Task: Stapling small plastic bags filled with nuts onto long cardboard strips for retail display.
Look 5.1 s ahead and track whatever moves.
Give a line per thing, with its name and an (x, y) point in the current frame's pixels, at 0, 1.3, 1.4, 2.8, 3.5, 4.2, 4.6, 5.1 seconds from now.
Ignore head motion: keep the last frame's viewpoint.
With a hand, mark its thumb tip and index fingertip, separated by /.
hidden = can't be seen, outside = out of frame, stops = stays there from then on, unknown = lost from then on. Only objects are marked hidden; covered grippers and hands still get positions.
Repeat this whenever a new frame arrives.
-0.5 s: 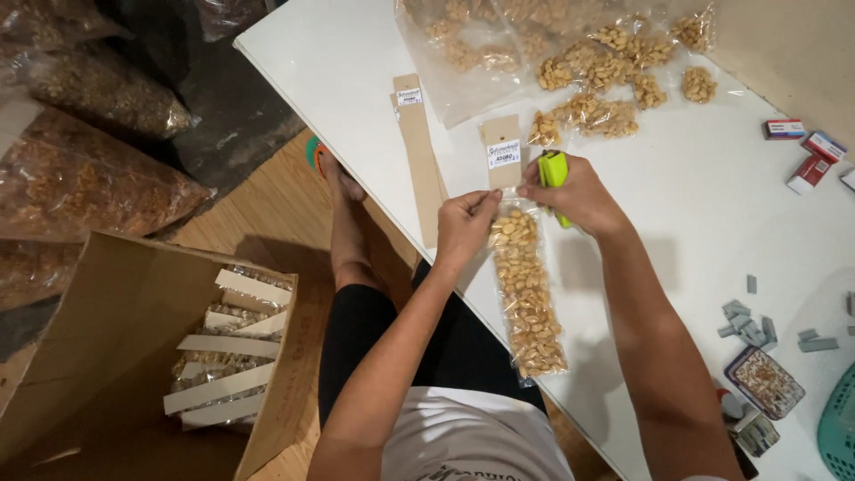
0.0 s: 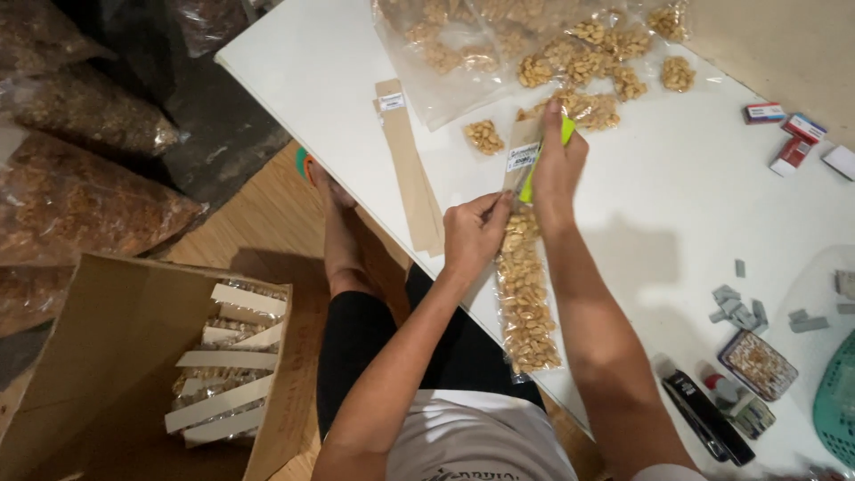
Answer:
lime green stapler: (548, 158) (565, 174) (551, 183) (666, 223) (511, 192) (557, 217) (545, 214) (541, 200)
cardboard strip filled with nut bags: (525, 261) (523, 274) (524, 275) (330, 263) (222, 325) stops
long cardboard strip with label: (407, 166) (407, 166) (407, 166) (407, 166) (407, 166) (403, 167) (394, 122) (456, 98)
small bag of nuts: (484, 136) (484, 136) (484, 136) (484, 136) (484, 136) (516, 198) (511, 218) (488, 242)
small bag of nuts: hidden (524, 221) (511, 218) (318, 292) hidden hidden hidden hidden
left hand: (511, 201)/(516, 199) (482, 206)/(492, 200) (480, 207)/(490, 198) (269, 287)/(283, 283) (410, 227)/(377, 221) (413, 216)/(410, 214) (426, 192)/(418, 188) (482, 208)/(472, 195)
right hand: (544, 101)/(528, 131) (535, 183)/(535, 170) (519, 189)/(522, 181) (674, 185)/(657, 196) (489, 202)/(502, 198) (558, 233)/(551, 208) (519, 220)/(525, 206) (498, 204)/(510, 193)

